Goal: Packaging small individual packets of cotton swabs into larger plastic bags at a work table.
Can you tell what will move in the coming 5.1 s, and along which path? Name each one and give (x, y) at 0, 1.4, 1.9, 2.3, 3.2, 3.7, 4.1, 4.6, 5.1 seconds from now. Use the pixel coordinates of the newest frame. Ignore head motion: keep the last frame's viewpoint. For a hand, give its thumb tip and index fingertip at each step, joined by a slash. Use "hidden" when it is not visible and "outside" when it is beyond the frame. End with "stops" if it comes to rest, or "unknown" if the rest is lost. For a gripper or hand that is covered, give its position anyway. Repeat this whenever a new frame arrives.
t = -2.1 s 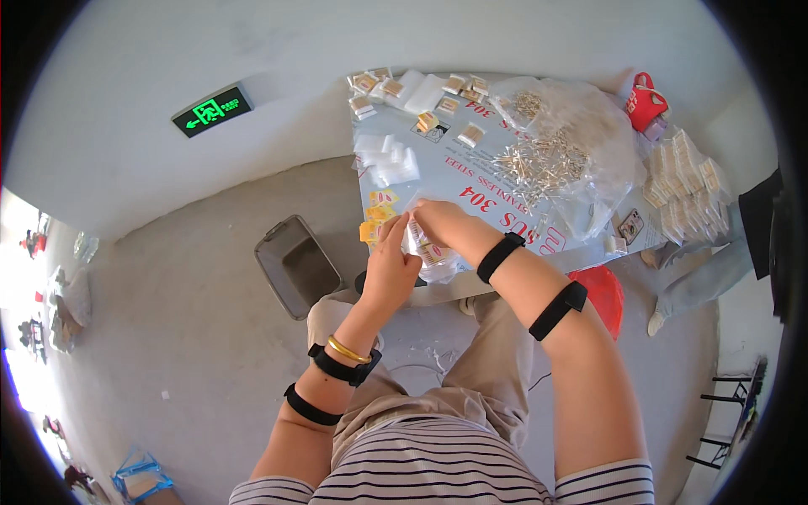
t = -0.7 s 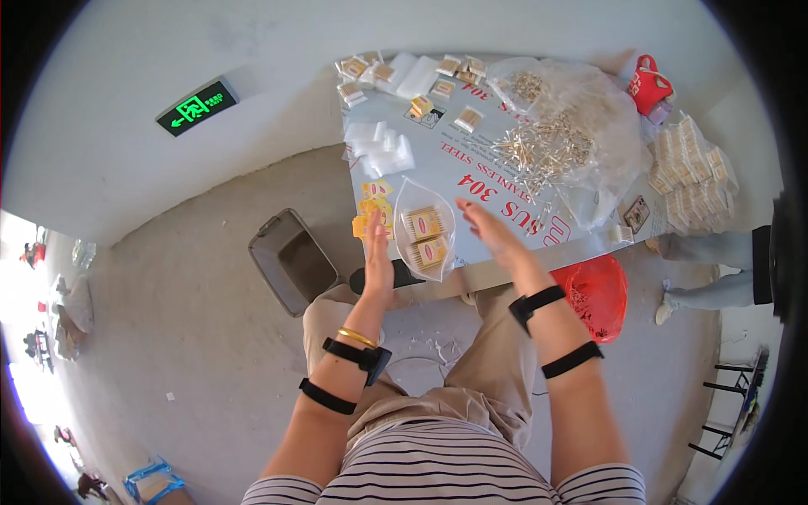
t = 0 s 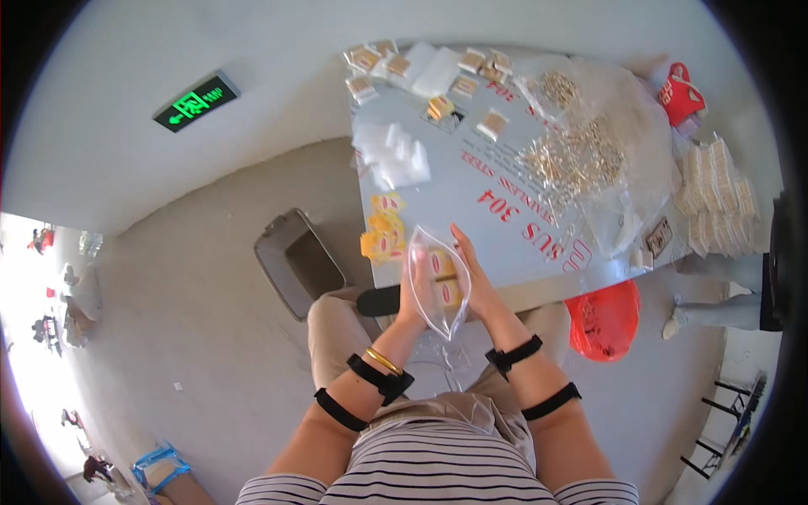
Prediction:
large clear zip bag: (439, 280) (442, 275) (442, 275) (442, 275) (438, 291) (442, 283) (453, 289) (454, 288) (447, 284)
stack of cotton swab packets: (361, 90) (364, 101) (382, 278) (443, 440) (437, 254) (435, 253) hidden hidden hidden
left hand: (422, 253)/(427, 240) (361, 105)/(363, 108) (401, 292)/(398, 249) (435, 430)/(460, 415) (417, 262)/(401, 228) (414, 269)/(398, 234) (446, 280)/(444, 263) (460, 304)/(467, 255) (438, 272)/(438, 252)
right hand: (458, 250)/(451, 232) (487, 240)/(492, 242) (502, 225)/(498, 231) (467, 377)/(430, 350) (425, 253)/(451, 245) (436, 235)/(461, 231) (474, 259)/(493, 254) (474, 255)/(481, 253) (473, 256)/(479, 258)

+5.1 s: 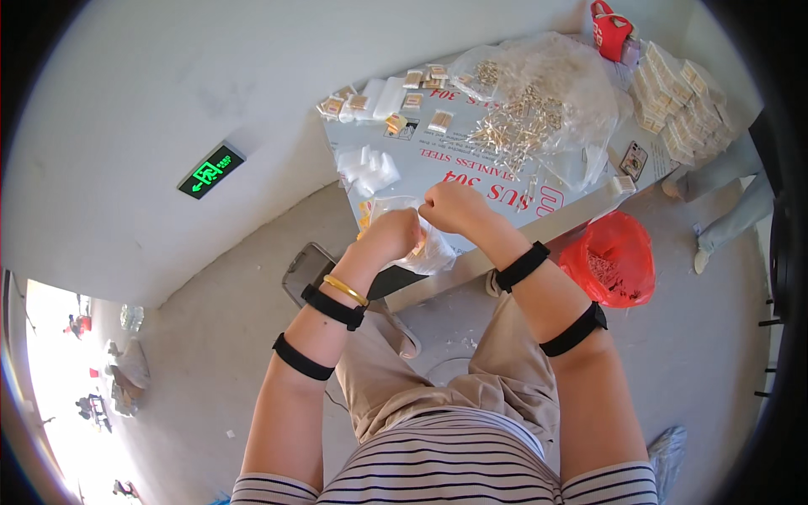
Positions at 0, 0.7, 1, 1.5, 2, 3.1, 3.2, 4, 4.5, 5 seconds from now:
large clear zip bag: (423, 247) (409, 234) (391, 202) (391, 202) (391, 202) (391, 202) (391, 202) (414, 250) stops
cotton swab packet: (441, 121) (441, 121) (435, 123) (436, 125) (427, 147) (386, 190) (398, 198) hidden hidden hidden
small stack of cotton swab packets: (357, 102) (357, 102) (357, 102) (357, 102) (354, 110) (367, 232) (379, 241) hidden hidden hidden
left hand: (413, 241)/(410, 225) (405, 249)/(401, 253) (338, 223)/(340, 225) (346, 130)/(340, 117) (356, 123)/(360, 112) (383, 234)/(370, 217) (388, 249)/(377, 229) (395, 244)/(377, 212) (385, 246)/(374, 208) (398, 234)/(393, 221)
right hand: (425, 209)/(435, 213) (454, 161)/(462, 172) (439, 144)/(443, 128) (437, 126)/(438, 121) (435, 154)/(433, 151) (405, 197)/(402, 199) (416, 196)/(414, 200) (388, 223)/(405, 215) (415, 222)/(418, 214) (405, 217)/(408, 205)

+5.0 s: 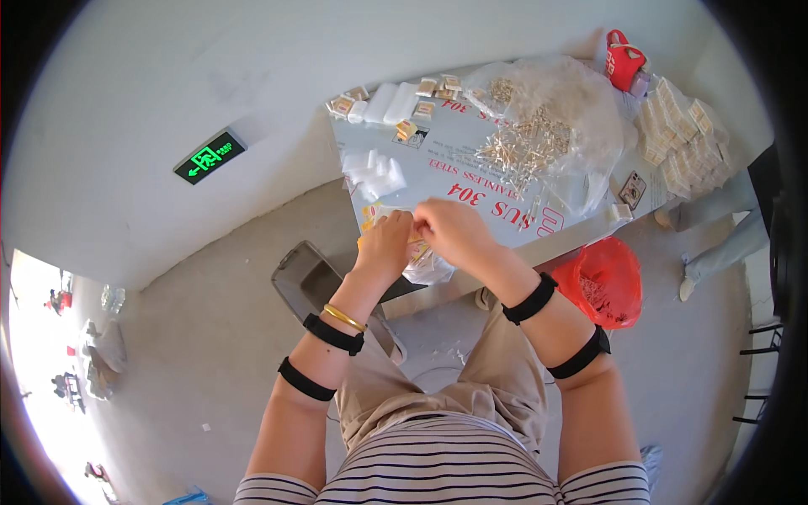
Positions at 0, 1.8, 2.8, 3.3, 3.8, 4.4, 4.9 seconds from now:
large clear zip bag: (423, 256) (412, 245) (439, 243) (464, 238) (437, 246) stops
left hand: (408, 242)/(405, 228) (378, 252)/(359, 265) (414, 253)/(417, 248) (405, 269)/(405, 262) (391, 248)/(384, 233) (340, 118)/(321, 122) (347, 112)/(320, 104)
right hand: (420, 226)/(424, 214) (421, 215)/(430, 214) (442, 256)/(424, 238) (484, 221)/(476, 219) (442, 222)/(443, 224) (464, 201)/(469, 200) (464, 205)/(468, 203)

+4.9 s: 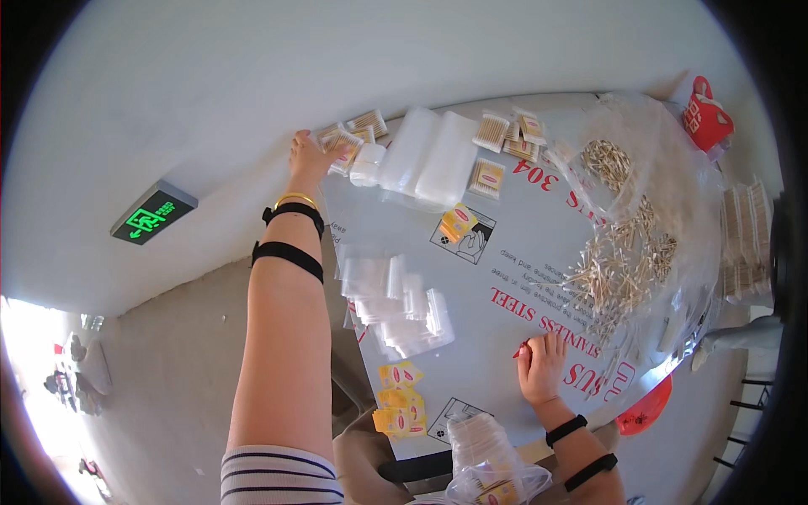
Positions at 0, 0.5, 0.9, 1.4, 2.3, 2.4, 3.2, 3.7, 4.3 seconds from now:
bunch of yellow-label swab packets: (338, 148) (330, 144) (343, 124) (484, 323) (498, 358) stops
handful of yellow-label swab packets: (367, 126) (367, 126) (367, 126) (367, 126) (380, 125) (382, 124) (389, 250) outside outside
left hand: (348, 151)/(303, 132) (341, 151)/(321, 132) (348, 136)/(336, 110) (484, 326)/(496, 296) (376, 136)/(367, 122) (376, 140)/(367, 123) (374, 263)/(377, 230) outside outside
right hand: (524, 350)/(530, 349) (522, 352)/(528, 351) (523, 351)/(528, 350) (520, 351)/(526, 350) (519, 355)/(526, 352) (519, 355)/(526, 352) (517, 344)/(523, 341) (531, 476)/(535, 467) outside

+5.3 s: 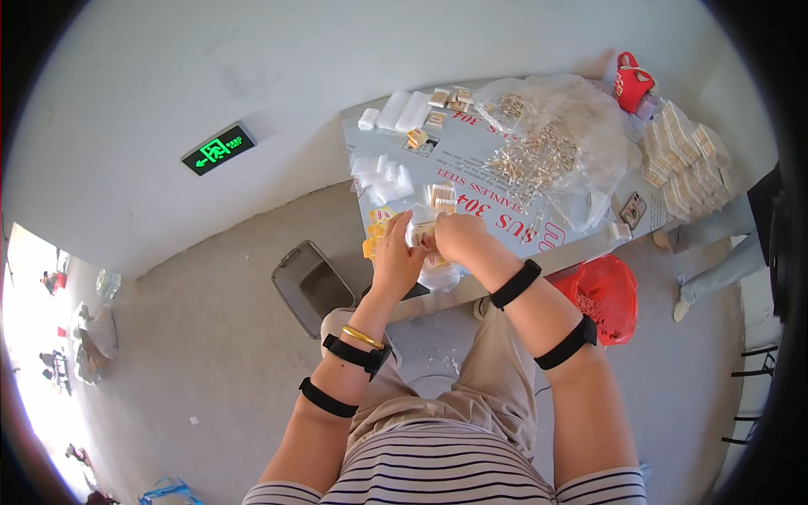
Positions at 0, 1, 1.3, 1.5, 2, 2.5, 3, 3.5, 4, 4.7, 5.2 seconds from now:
large clear zip bag: (433, 256) (429, 255) (426, 250) (434, 255) (431, 255) (429, 248) (431, 246) (425, 238) (425, 238) (425, 238) (427, 251)
bunch of yellow-label swab packets: (441, 198) (441, 198) (441, 198) (441, 198) (441, 198) (441, 198) (443, 209) (450, 248) (462, 250) (463, 222) (428, 242)
left hand: (413, 249)/(407, 214) (436, 263)/(405, 211) (407, 256)/(398, 210) (415, 241)/(416, 223) (422, 268)/(425, 255) (434, 259)/(428, 254) (412, 245)/(407, 247) (430, 234)/(426, 210) (418, 267)/(412, 233) (411, 257)/(389, 236) (403, 237)/(400, 250)
right hand: (430, 244)/(445, 230) (417, 223)/(420, 220) (420, 214)/(427, 197) (439, 230)/(453, 220) (443, 248)/(453, 260) (459, 211)/(468, 211) (438, 214)/(451, 215) (469, 270)/(466, 250) (507, 224)/(509, 223) (481, 222)/(472, 213) (434, 232)/(450, 235)

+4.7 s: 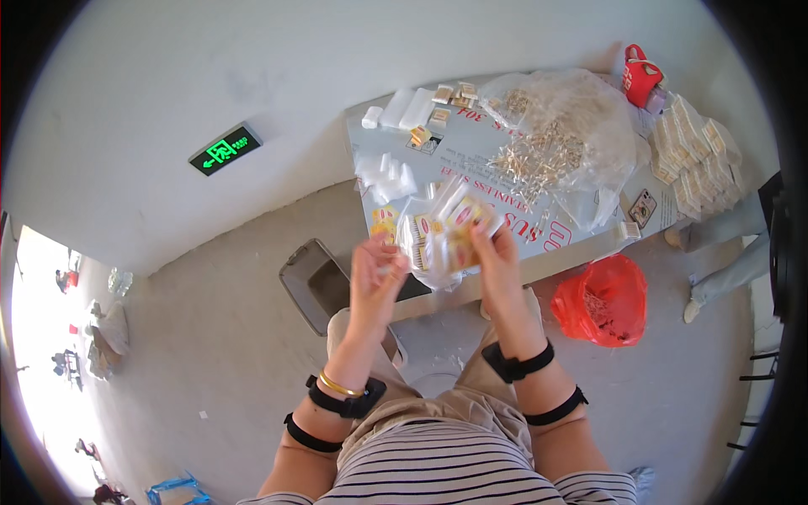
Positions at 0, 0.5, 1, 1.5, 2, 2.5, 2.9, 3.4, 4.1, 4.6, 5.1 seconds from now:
large clear zip bag: (423, 246) (427, 251) (432, 256) (431, 249) (440, 254) (442, 255) (436, 259) (427, 253) (400, 252) (418, 256) (429, 247)
bunch of yellow-label swab packets: (460, 223) (424, 242) (414, 236) (422, 232) hidden hidden hidden hidden hidden hidden hidden
left hand: (407, 258)/(387, 237) (404, 236)/(401, 250) (424, 237)/(405, 252) (421, 235)/(411, 228) (427, 255)/(427, 238) (422, 258)/(424, 241) (412, 260)/(418, 250) (410, 257)/(415, 247) (375, 228)/(392, 227) (403, 226)/(419, 225) (392, 194)/(411, 198)
right hand: (478, 223)/(471, 214) (434, 232)/(451, 235) (431, 219)/(450, 226) (455, 225)/(471, 221) (452, 242)/(460, 246) (446, 240)/(448, 248) (434, 228)/(441, 238) (429, 223)/(433, 230) (447, 231)/(450, 227) (441, 229)/(444, 223) (451, 224)/(445, 210)

